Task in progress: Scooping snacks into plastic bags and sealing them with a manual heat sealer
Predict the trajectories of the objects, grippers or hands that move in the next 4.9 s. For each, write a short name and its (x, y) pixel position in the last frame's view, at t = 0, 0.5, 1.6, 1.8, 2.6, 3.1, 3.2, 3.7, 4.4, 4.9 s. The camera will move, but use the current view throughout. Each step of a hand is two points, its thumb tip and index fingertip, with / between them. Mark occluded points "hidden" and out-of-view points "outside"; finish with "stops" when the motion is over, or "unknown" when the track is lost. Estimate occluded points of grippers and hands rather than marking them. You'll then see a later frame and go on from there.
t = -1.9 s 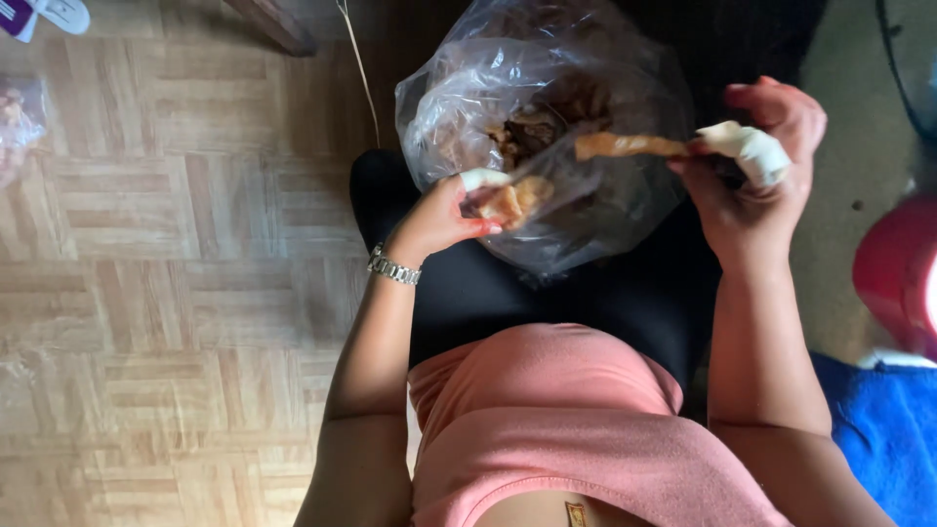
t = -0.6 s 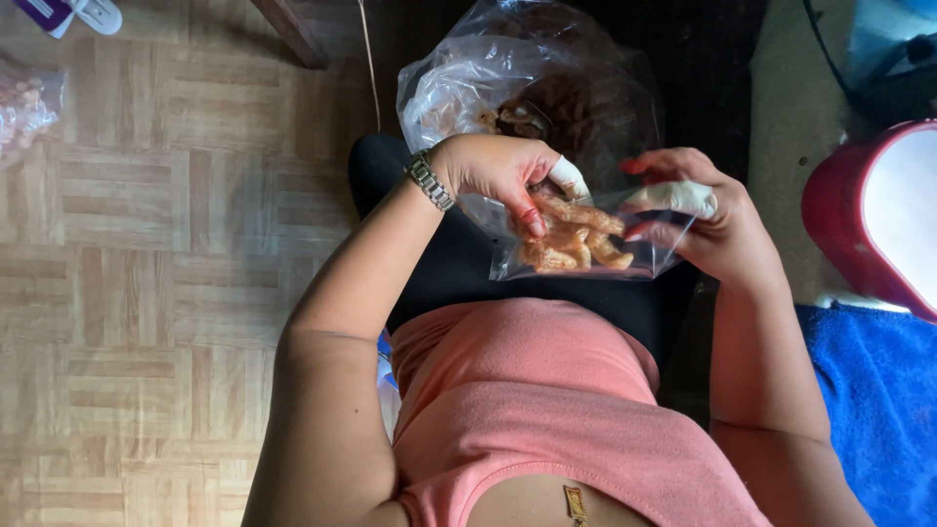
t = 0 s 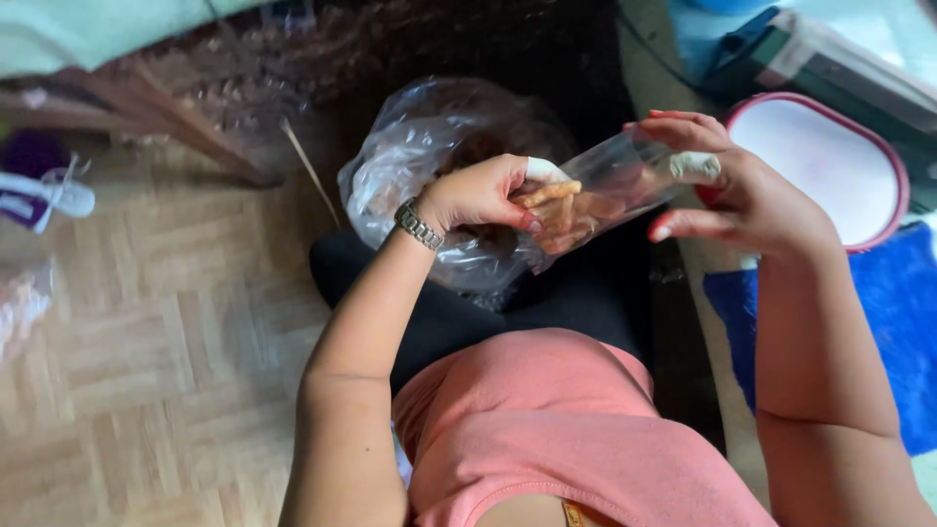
small clear plastic snack bag: (589, 202) (810, 111) (880, 125) (882, 128) (808, 134) stops
green heat sealer with black-knobbed lever: (842, 95) (842, 95) (842, 95) (842, 95) (842, 95) (863, 87) (841, 96) (834, 96) (898, 79) (916, 69)
left hand: (544, 234)/(571, 193) (892, 173)/(894, 72) outside outside outside (847, 23)/outside outside/(865, 2) (845, 2)/outside outside outside
right hand: (654, 232)/(634, 187) (933, 168)/outside outside outside outside outside/(917, 44) (920, 58)/(892, 54) (904, 38)/(904, 58) (914, 33)/(902, 62) (917, 37)/(896, 61)

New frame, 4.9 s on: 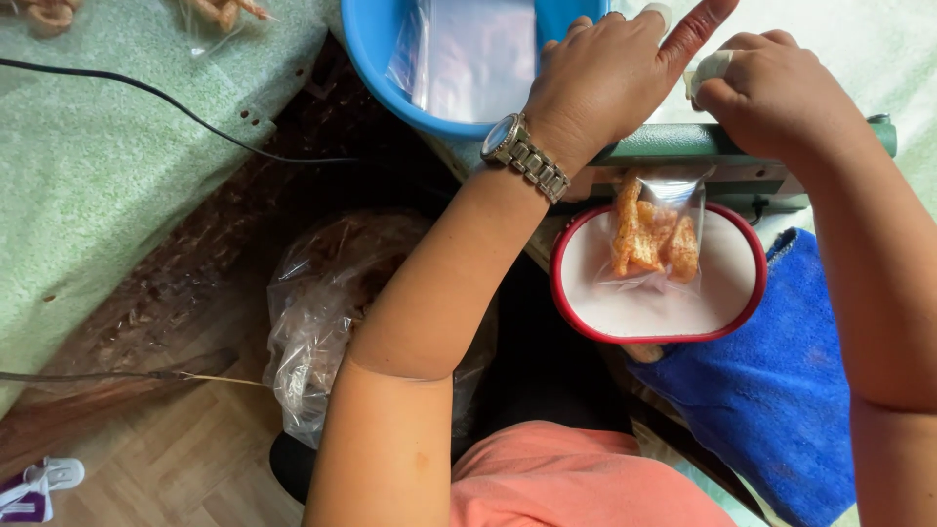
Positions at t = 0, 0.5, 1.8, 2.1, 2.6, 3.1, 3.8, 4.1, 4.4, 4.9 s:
small clear plastic snack bag: hidden hidden hidden hidden (535, 33) (320, 321) (296, 449) (293, 427) (284, 424) (280, 437)
metal scoop: hidden hidden hidden hidden hidden hidden (392, 302) (398, 292) (400, 318) (412, 342)
green heat sealer with black-knobbed lever: (717, 154) (691, 170) (696, 236) (701, 242) (711, 245) (496, 298) stops
right hand: (708, 92)/(704, 103) (713, 79)/(700, 93) (732, 67)/(732, 82) (738, 66)/(738, 78) (750, 58)/(749, 78) unknown

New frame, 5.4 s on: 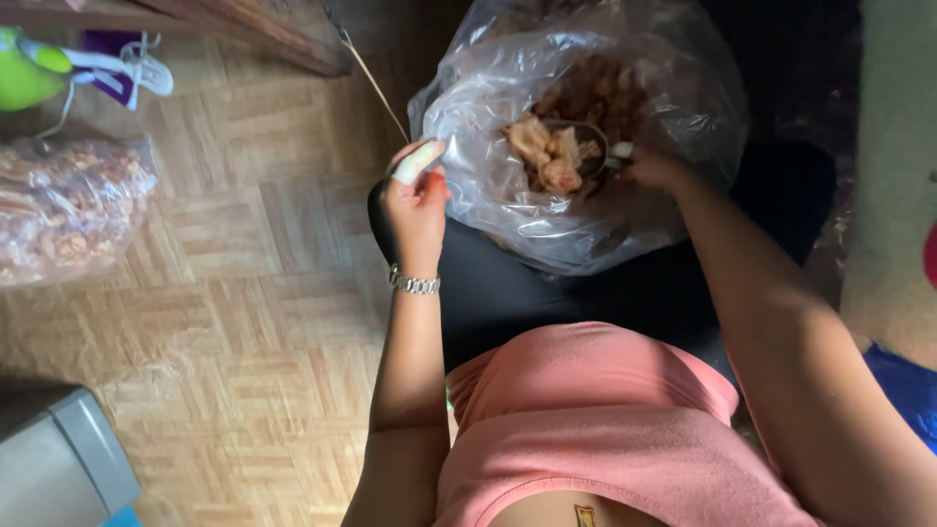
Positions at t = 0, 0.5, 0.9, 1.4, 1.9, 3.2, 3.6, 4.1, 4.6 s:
small clear plastic snack bag: (447, 168) (511, 134) (543, 148) (559, 153) (557, 168) (547, 151) (567, 163) (580, 155) (587, 177)
metal scoop: (568, 155) (607, 122) (608, 133) (583, 160) (578, 175) (620, 150) hidden hidden hidden
left hand: (439, 171)/(440, 145) (512, 146)/(513, 111) (540, 151)/(541, 115) (543, 149)/(547, 114) (544, 172)/(549, 156) (545, 160)/(532, 129) (569, 179)/(563, 156) (631, 228)/(653, 184) (620, 223)/(627, 170)
right hand: (608, 175)/(607, 152) (637, 154)/(643, 124) (674, 151)/(693, 142) (632, 162)/(663, 139) (606, 155)/(617, 138) (636, 171)/(653, 163) (585, 175)/(610, 132) (631, 191)/(648, 157) (643, 219)/(640, 198)

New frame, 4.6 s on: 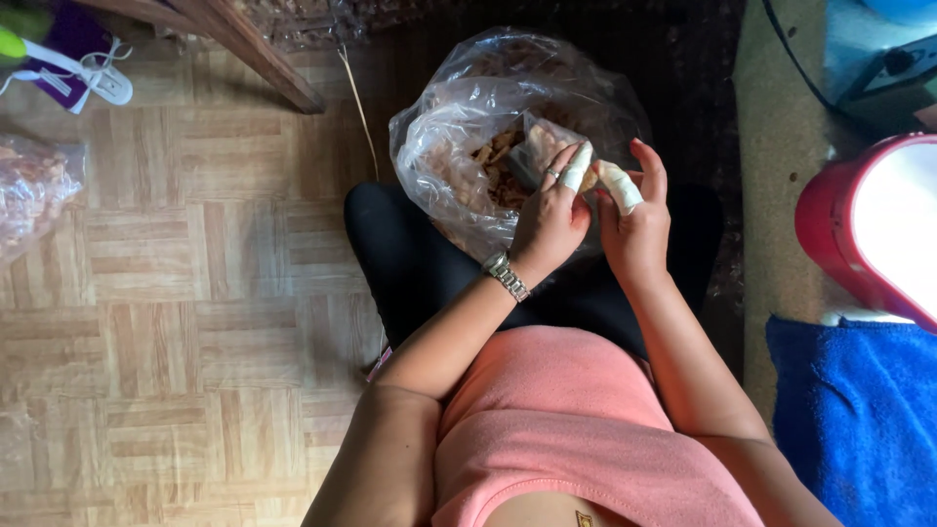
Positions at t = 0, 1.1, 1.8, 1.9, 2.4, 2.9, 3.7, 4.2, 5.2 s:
small clear plastic snack bag: (556, 154) (575, 175) (553, 197) (552, 198) (551, 197) (538, 219) (557, 193) (457, 170) (478, 152)
left hand: (580, 200)/(588, 148) (558, 197)/(533, 151) (520, 199)/(524, 175) (527, 202)/(528, 182) (533, 208)/(521, 156) (530, 225)/(517, 178) (492, 226)/(529, 180) (437, 192)/(446, 161) (443, 173)/(450, 154)
right hand: (600, 191)/(599, 167) (600, 207)/(613, 190) (607, 213)/(615, 193) (593, 213)/(603, 190) (586, 207)/(594, 184) (572, 240)/(574, 246) (590, 174)/(611, 142) (584, 143)/(587, 122) (510, 168)/(516, 150)

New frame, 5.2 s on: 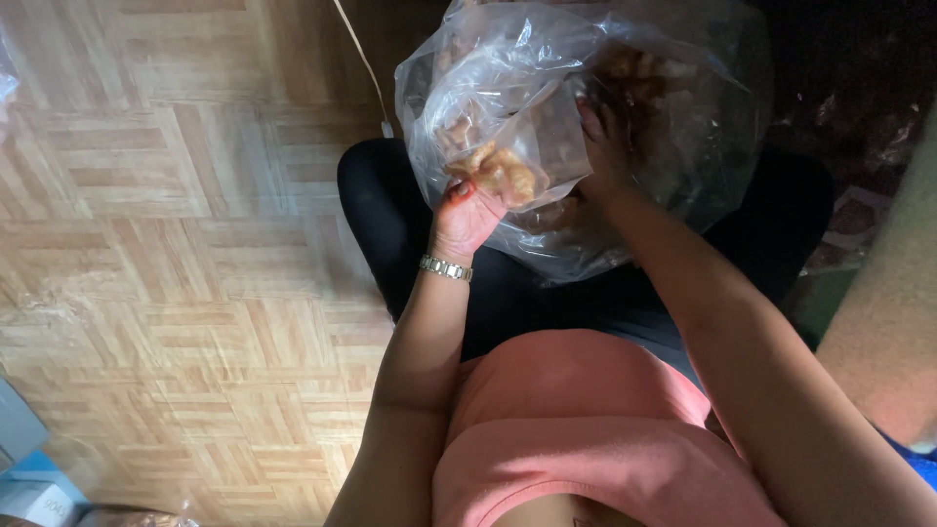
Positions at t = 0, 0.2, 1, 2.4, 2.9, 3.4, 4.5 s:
small clear plastic snack bag: (515, 158) (517, 152) (587, 222) outside outside outside outside
left hand: (468, 186)/(477, 159) (471, 180)/(475, 163) (536, 285)/(553, 260) outside outside outside outside
right hand: (554, 145)/(564, 112) (572, 144)/(579, 114) (658, 327)/(665, 315) outside outside outside outside

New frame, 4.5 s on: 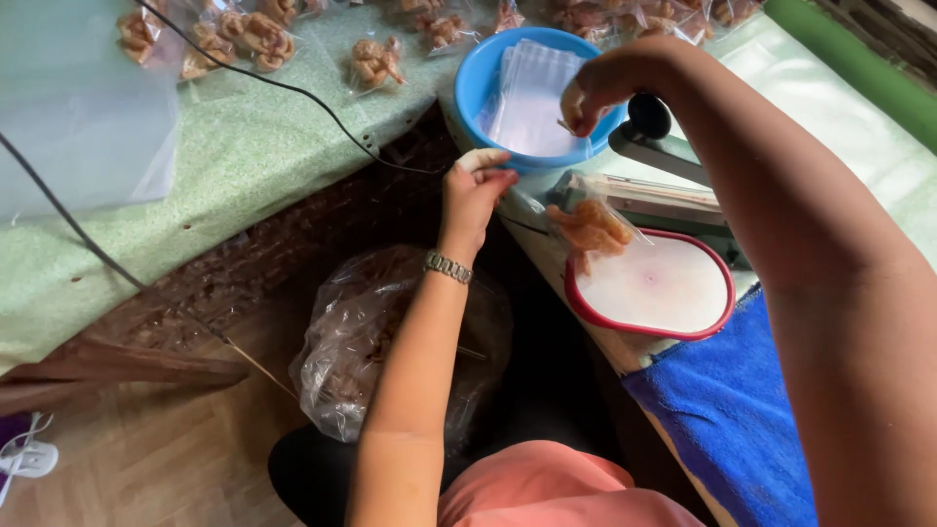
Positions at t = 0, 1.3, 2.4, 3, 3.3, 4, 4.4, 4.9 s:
small clear plastic snack bag: (590, 224) (590, 224) (590, 224) (652, 244) (665, 256) hidden hidden hidden
green heat sealer with black-knobbed lever: (666, 187) (683, 193) (694, 186) (679, 186) (674, 185) (683, 189) stops
left hand: (515, 173)/(509, 156) (675, 99)/(655, 110) (703, 76)/(681, 102) (669, 279)/(634, 211) (640, 276)/(659, 243) unknown
right hand: (586, 133)/(580, 132) (686, 158)/(704, 171) (679, 155)/(700, 168) (691, 135)/(700, 139) (695, 135)/(706, 137) (696, 140)/(699, 147) stops

